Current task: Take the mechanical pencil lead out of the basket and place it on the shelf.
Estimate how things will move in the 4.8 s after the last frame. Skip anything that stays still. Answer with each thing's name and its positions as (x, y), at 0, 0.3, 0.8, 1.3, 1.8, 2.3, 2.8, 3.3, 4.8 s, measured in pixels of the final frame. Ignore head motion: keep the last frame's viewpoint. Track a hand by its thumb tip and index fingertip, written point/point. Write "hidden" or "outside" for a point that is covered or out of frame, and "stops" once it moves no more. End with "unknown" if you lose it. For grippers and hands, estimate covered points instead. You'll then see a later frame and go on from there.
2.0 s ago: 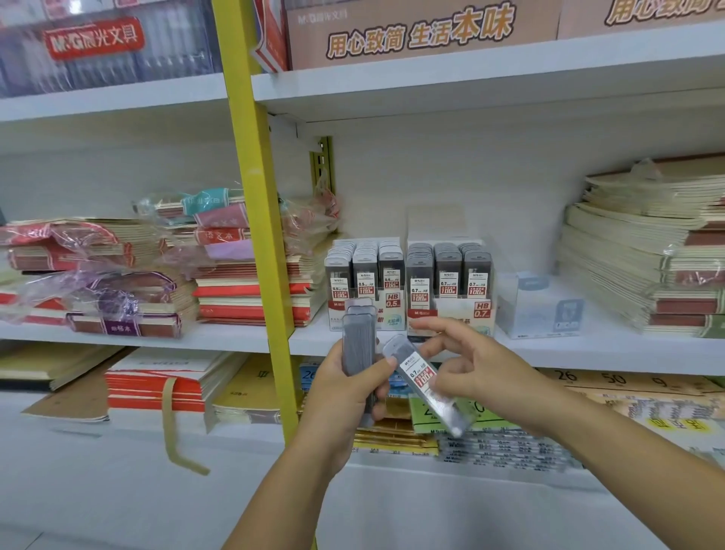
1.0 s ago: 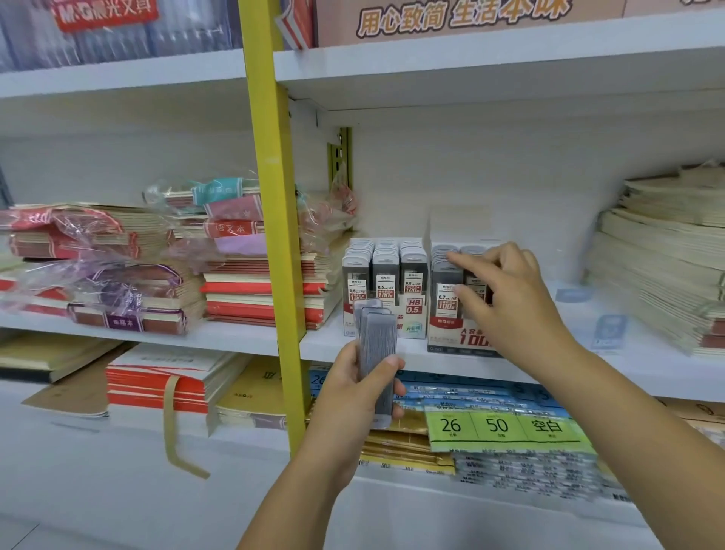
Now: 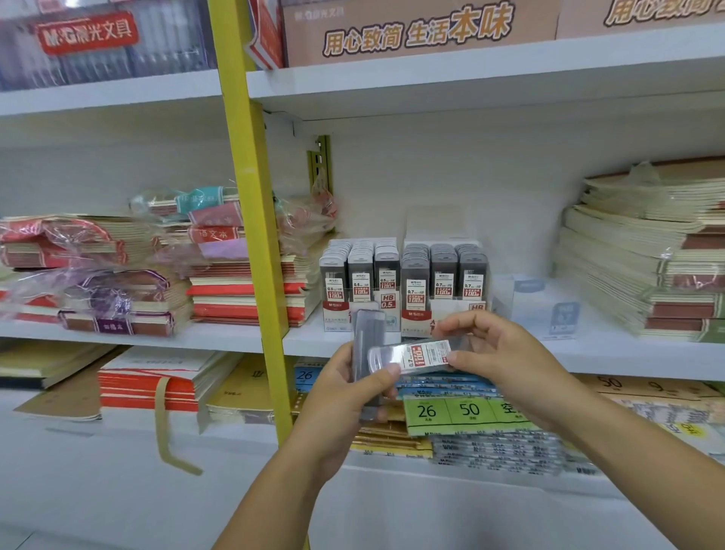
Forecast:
pencil lead case: (417, 356) (428, 379) (446, 263) (440, 279) (440, 279) (440, 279) (440, 279) hidden hidden
pencil lead case: (368, 346) (377, 338) (363, 341) (378, 341) (408, 345) (421, 352) (473, 255) (444, 288) (444, 278)
pencil lead case: hidden hidden hidden (363, 326) (384, 331) (360, 334) (375, 335) (374, 333) (435, 332)
left hand: (404, 368)/(392, 339) (406, 356)/(394, 335) (368, 340)/(371, 323) (381, 348)/(381, 329) (406, 360)/(404, 337) (392, 357)/(382, 328) (384, 351)/(387, 332) (380, 349)/(387, 336) (401, 332)/(393, 308)
right hand: (441, 360)/(436, 336) (416, 369)/(402, 326) (456, 254)/(463, 229) (451, 269)/(451, 239) (422, 327)/(416, 316) (440, 365)/(430, 331) (472, 253)/(497, 211) (449, 274)/(440, 253) (437, 332)/(423, 272)

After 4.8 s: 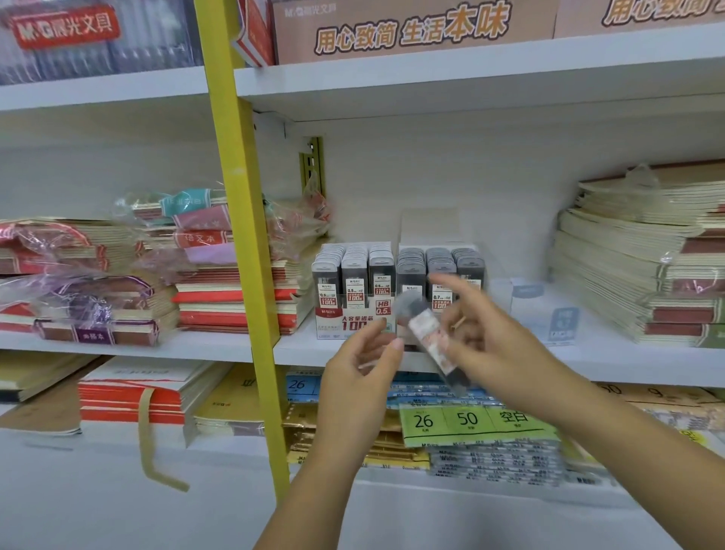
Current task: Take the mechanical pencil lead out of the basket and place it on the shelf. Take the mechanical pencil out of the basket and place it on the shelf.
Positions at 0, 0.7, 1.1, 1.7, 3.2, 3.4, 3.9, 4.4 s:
pencil lead case: (433, 340) (443, 290) (441, 286) hidden hidden hidden hidden hidden
left hand: (397, 340)/(389, 314) (429, 358)/(395, 304) (417, 432)/(407, 378) outside outside outside outside outside
right hand: (434, 339)/(420, 277) (451, 289)/(444, 258) (483, 329)/(472, 298) outside outside outside outside outside

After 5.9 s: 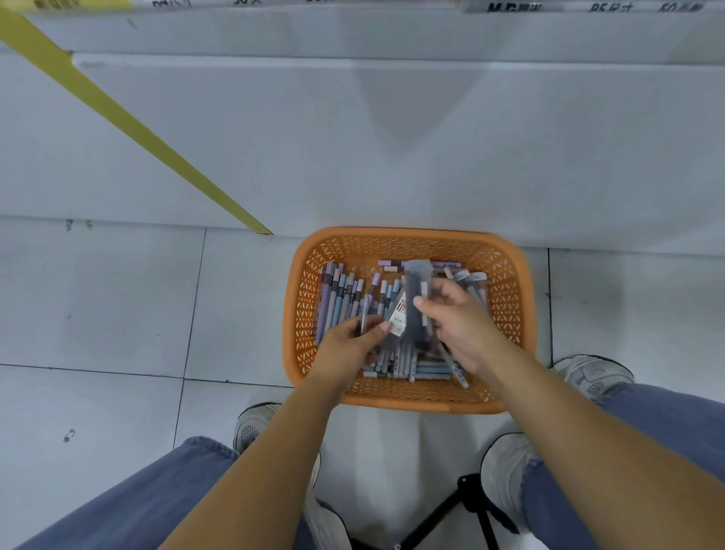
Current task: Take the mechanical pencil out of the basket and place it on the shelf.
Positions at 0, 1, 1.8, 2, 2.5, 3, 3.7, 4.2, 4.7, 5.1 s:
pencil lead case: (418, 299) (449, 314) (453, 310) (464, 300) (455, 309) (440, 316) (451, 314) (449, 317) (465, 290) (466, 237)
pencil lead case: (397, 318) (436, 338) (440, 337) (447, 326) (439, 336) (432, 343) (438, 343) (436, 343) (452, 320) (436, 291)
left hand: (385, 323)/(385, 318) (356, 314)/(361, 307) (374, 324)/(362, 320) (361, 320)/(359, 310) (370, 332)/(360, 318) (370, 323)/(359, 303) (366, 335)/(358, 322) (388, 344)/(369, 322) (355, 319)/(349, 310) (459, 291)/(449, 273)
right hand: (412, 301)/(414, 283) (446, 309)/(446, 287) (449, 309)/(449, 288) (458, 297)/(460, 275) (451, 306)/(450, 287) (436, 311)/(437, 289) (446, 313)/(448, 290) (446, 313)/(448, 292) (459, 287)/(458, 263) (461, 237)/(459, 201)

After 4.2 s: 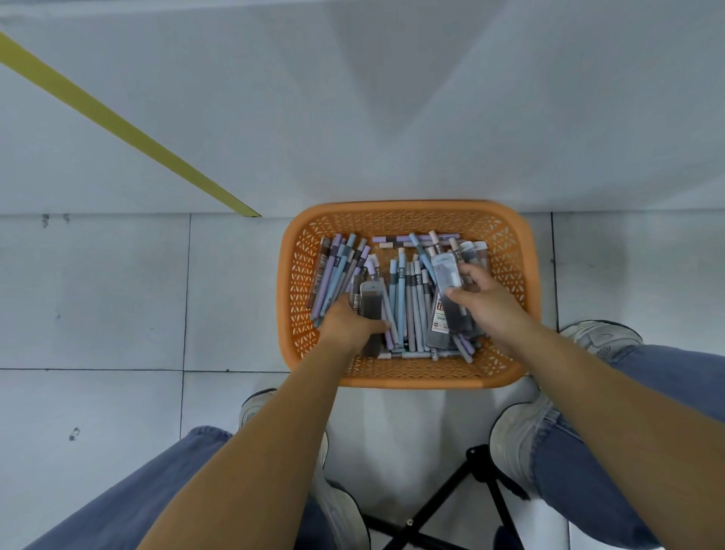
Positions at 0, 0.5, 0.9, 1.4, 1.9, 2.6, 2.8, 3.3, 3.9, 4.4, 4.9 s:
pencil lead case: (451, 291) (466, 262) (468, 203) hidden hidden hidden hidden hidden hidden hidden hidden
pencil lead case: (438, 319) (453, 293) (434, 258) hidden hidden hidden hidden hidden hidden hidden hidden
left hand: (389, 323)/(368, 302) (353, 300)/(346, 291) (463, 264)/(451, 244) unknown
right hand: (447, 288)/(448, 265) (460, 259)/(458, 234) (463, 202)/(459, 161) unknown

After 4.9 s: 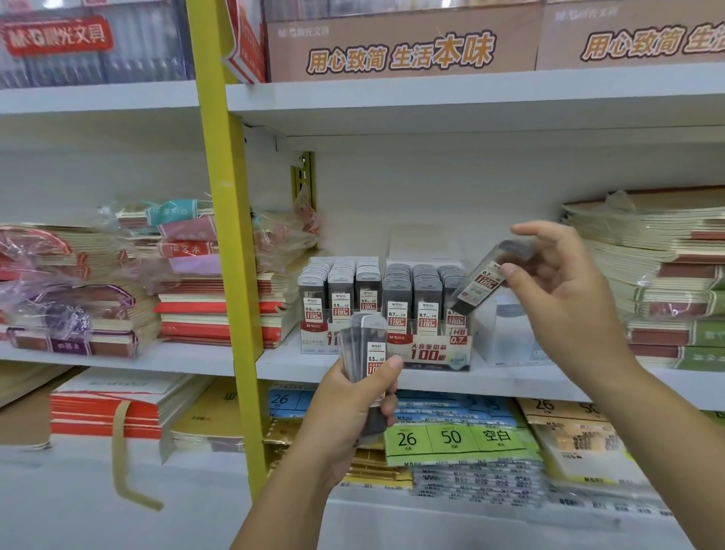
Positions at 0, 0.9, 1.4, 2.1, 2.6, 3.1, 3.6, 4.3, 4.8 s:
pencil lead case: (489, 278) (451, 312) stops
clear-capped pencil lead case: (375, 361) (378, 371) (364, 264) (368, 304) stops
pencil lead case: hidden (321, 364) (221, 347) (255, 348) (303, 357) (383, 278) (416, 294) (386, 307) (386, 307)
pencil lead case: hidden hidden hidden (282, 358) (307, 372) (316, 362) (360, 361) (366, 369) (373, 362)
pencil lead case: hidden hidden hidden hidden hidden (311, 358) (347, 357) (350, 356) (310, 355)
left hand: (404, 360)/(396, 372) (380, 373)/(390, 355) (298, 348)/(308, 354) (306, 350)/(321, 336) (344, 374)/(345, 357) (342, 358)/(345, 369) (375, 349)/(379, 344) (398, 372)/(383, 346) (345, 349)/(352, 359)
right hand: (499, 267)/(510, 233) (377, 333)/(366, 297) (362, 250)/(365, 233) (342, 270)/(337, 252) (357, 329)/(351, 303) (432, 254)/(432, 231) (448, 275)/(444, 258) (376, 343)/(365, 316) (395, 373)/(392, 359)

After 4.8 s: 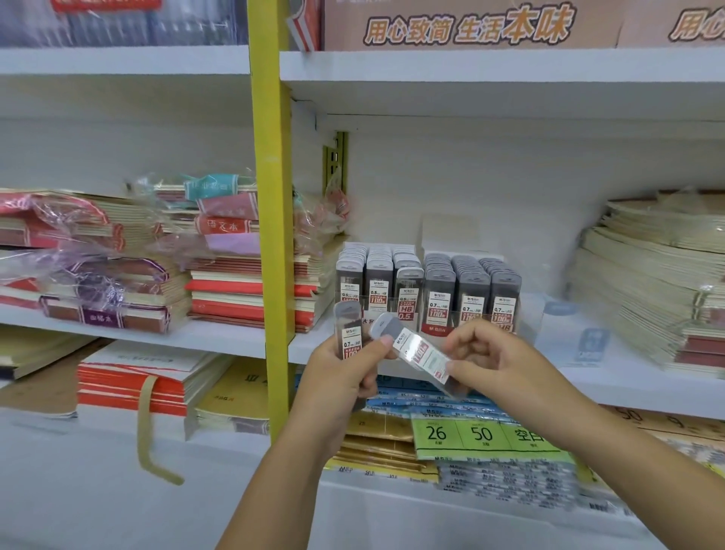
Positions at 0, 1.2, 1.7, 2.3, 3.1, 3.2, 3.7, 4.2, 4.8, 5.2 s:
pencil lead case: (419, 354) (504, 307) (508, 308) (508, 308) (508, 308) (508, 308) (508, 308) hidden hidden hidden
pencil lead case: (350, 342) (411, 351) (430, 349) (450, 281) (487, 277) (483, 290) (477, 306) hidden hidden hidden
left hand: (387, 338)/(395, 349) (425, 352)/(431, 335) (438, 359)/(434, 349) (437, 363)/(425, 309) (435, 371)/(428, 316) (436, 368)/(441, 316) (435, 400)/(430, 346) outside outside outside
right hand: (440, 366)/(438, 351) (512, 293)/(511, 266) (430, 327)/(427, 294) (449, 260)/(449, 236) (491, 242)/(490, 231) (487, 257)/(487, 245) (503, 315)/(490, 281) outside outside outside

